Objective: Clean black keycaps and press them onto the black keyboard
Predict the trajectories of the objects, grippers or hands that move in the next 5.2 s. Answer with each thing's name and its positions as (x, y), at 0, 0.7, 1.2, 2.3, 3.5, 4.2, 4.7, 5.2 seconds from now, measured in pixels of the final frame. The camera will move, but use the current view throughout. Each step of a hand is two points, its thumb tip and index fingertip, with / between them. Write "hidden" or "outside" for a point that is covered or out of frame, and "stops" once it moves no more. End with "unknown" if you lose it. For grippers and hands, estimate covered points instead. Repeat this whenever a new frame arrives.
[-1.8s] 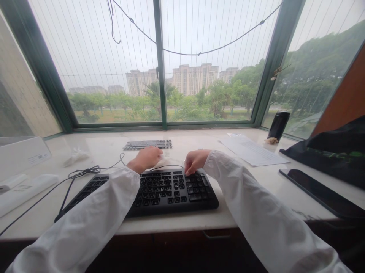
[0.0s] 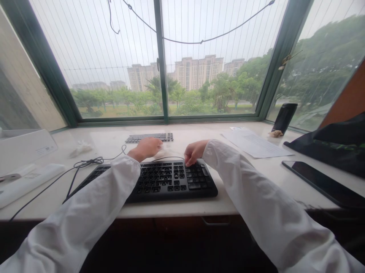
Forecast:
left hand: (160, 147)/(162, 146) (161, 147)/(161, 149) (161, 147)/(162, 148) (167, 145)/(172, 143) (189, 166)/(186, 166) stops

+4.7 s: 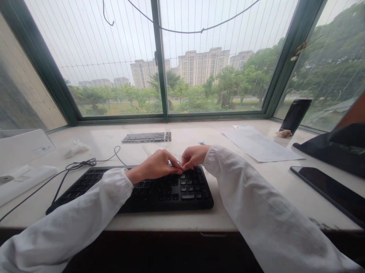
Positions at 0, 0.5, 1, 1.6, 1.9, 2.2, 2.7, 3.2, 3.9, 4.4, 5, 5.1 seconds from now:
left hand: (183, 172)/(182, 171) (183, 171)/(181, 171) (183, 171)/(182, 171) (183, 172)/(183, 171) (177, 158)/(178, 159) (170, 153)/(172, 155) (168, 153)/(171, 155) (173, 161)/(176, 167) (180, 181)/(184, 184) (181, 187)/(187, 192) (183, 186)/(190, 192) (184, 187)/(190, 194)
right hand: (183, 173)/(184, 171) (183, 173)/(185, 171) (183, 176)/(186, 168) (183, 177)/(185, 169) (182, 164)/(188, 160) (182, 173)/(184, 169) (193, 172)/(195, 168) (201, 172)/(205, 167) (189, 182)/(194, 171) (188, 185)/(194, 175) (195, 190)/(198, 182) (196, 194)/(200, 185)

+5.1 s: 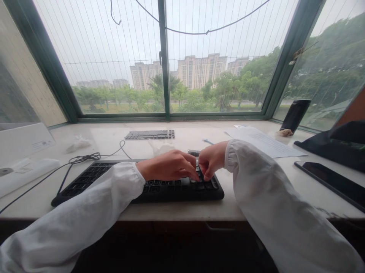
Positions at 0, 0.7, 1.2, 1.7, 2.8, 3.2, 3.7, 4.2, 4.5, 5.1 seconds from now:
black keycap: hidden hidden hidden hidden hidden (174, 136) (165, 133) (165, 138) stops
white cleaning wipe: (161, 146) (161, 146) (161, 146) (161, 146) (161, 146) (161, 146) (161, 146) (168, 153) (170, 152) (169, 140)
left hand: (194, 177)/(201, 184) (194, 168)/(199, 172) (170, 141)/(173, 146) (145, 136)/(146, 140) unknown
right hand: (206, 185)/(209, 177) (211, 173)/(213, 169) (208, 164)/(210, 160) (204, 160)/(206, 157) (176, 136)/(176, 135) (174, 138)/(174, 137) (165, 134)/(169, 138) (170, 149)/(173, 149) (170, 149)/(174, 150) (164, 138)/(167, 139)

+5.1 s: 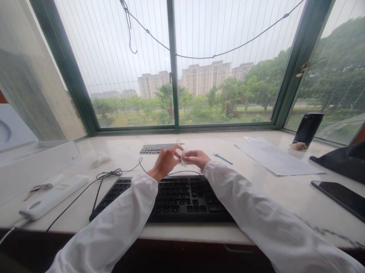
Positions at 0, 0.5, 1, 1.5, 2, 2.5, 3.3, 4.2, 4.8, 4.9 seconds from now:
black keycap: (182, 156) (183, 155) (184, 154) (185, 152) (182, 151) (186, 166) (200, 206) stops
left hand: (183, 159)/(184, 152) (185, 159)/(184, 151) (185, 157)/(184, 151) (186, 155)/(186, 152) (182, 154)/(183, 151) (188, 170)/(189, 165) (204, 209)/(207, 206) (198, 210)/(204, 210) (186, 205)/(202, 210) (184, 204)/(202, 210)
right hand: (180, 158)/(182, 157) (182, 157)/(188, 156) (184, 156)/(191, 152) (184, 153)/(188, 150) (191, 156)/(191, 157) (209, 176)/(208, 176) (208, 206)/(205, 205) (204, 205)/(201, 205) stops

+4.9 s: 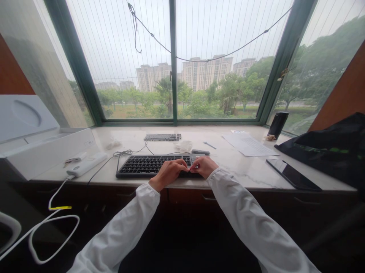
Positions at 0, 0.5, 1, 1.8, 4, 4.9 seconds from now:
left hand: (179, 169)/(190, 172) (179, 171)/(190, 173) (178, 166)/(186, 164) (178, 167)/(187, 164) (177, 167)/(187, 163) (179, 139)/(180, 137)
right hand: (191, 171)/(189, 170) (191, 171)/(190, 172) (194, 172)/(191, 171) (194, 171)/(194, 173) (179, 137)/(183, 138) (177, 137)/(180, 143)

